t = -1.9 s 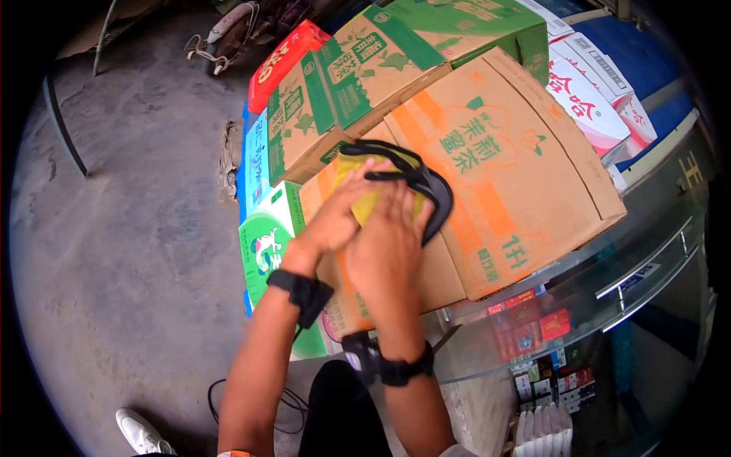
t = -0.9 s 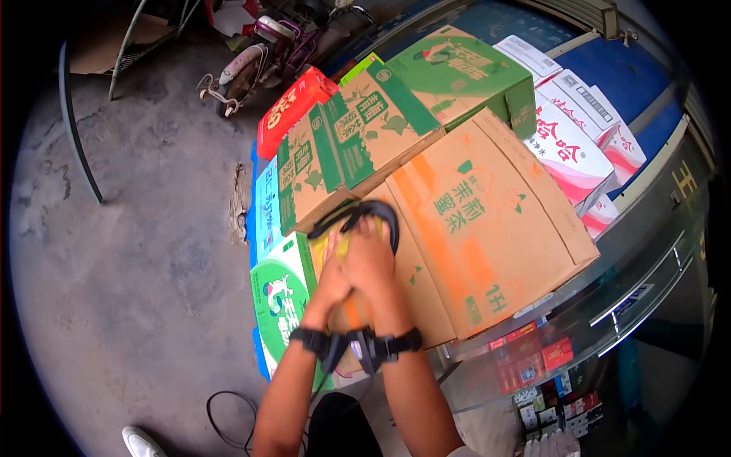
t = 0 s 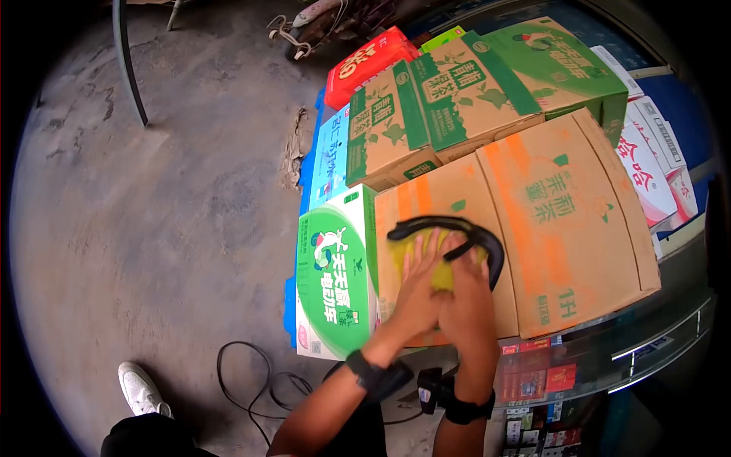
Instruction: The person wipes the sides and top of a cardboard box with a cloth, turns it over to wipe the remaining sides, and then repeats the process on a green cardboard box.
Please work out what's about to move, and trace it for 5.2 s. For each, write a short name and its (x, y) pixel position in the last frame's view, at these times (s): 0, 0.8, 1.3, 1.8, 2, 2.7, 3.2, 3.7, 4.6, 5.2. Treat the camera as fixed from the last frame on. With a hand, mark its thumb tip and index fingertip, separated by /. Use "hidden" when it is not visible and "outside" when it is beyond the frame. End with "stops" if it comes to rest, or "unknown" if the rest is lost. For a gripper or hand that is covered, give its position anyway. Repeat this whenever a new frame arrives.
yellow and dark gray cleaning cloth: (445, 254) (449, 347) (416, 329) (375, 315) (380, 345) (416, 359) (403, 361) (410, 358) hidden (641, 71)
left hand: (443, 292)/(449, 238) (446, 387)/(460, 334) (427, 355)/(422, 315) (368, 335)/(370, 307) (373, 362)/(378, 338) (412, 375)/(427, 352) (388, 384)/(406, 363) (388, 380)/(397, 365) unknown
right hand: (436, 285)/(448, 248) (452, 389)/(459, 347) (417, 360)/(423, 328) (359, 345)/(384, 319) (365, 375)/(386, 349) (419, 372)/(417, 362) (400, 381)/(402, 362) (417, 376)/(415, 355) unknown

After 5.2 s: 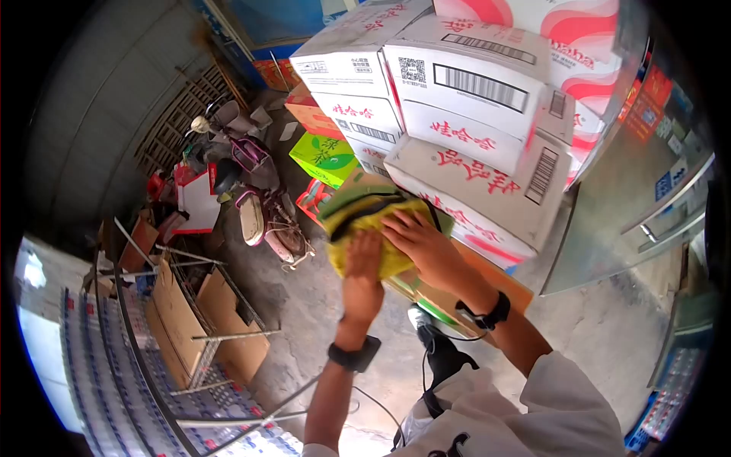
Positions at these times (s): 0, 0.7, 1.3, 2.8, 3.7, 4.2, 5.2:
yellow and dark gray cleaning cloth: (378, 231) (375, 225) (367, 228) (375, 231) (339, 238) (349, 254) (353, 249)
left hand: (371, 271)/(378, 236) (369, 255)/(378, 227) (357, 260)/(368, 229) (364, 253)/(376, 238) (359, 251)/(343, 239) (358, 258)/(346, 247) (368, 262)/(355, 255)
right hand: (411, 259)/(389, 232) (390, 251)/(385, 220) (376, 258)/(374, 228) (367, 266)/(380, 236) (347, 263)/(333, 243) (350, 270)/(340, 255) (352, 271)/(338, 256)

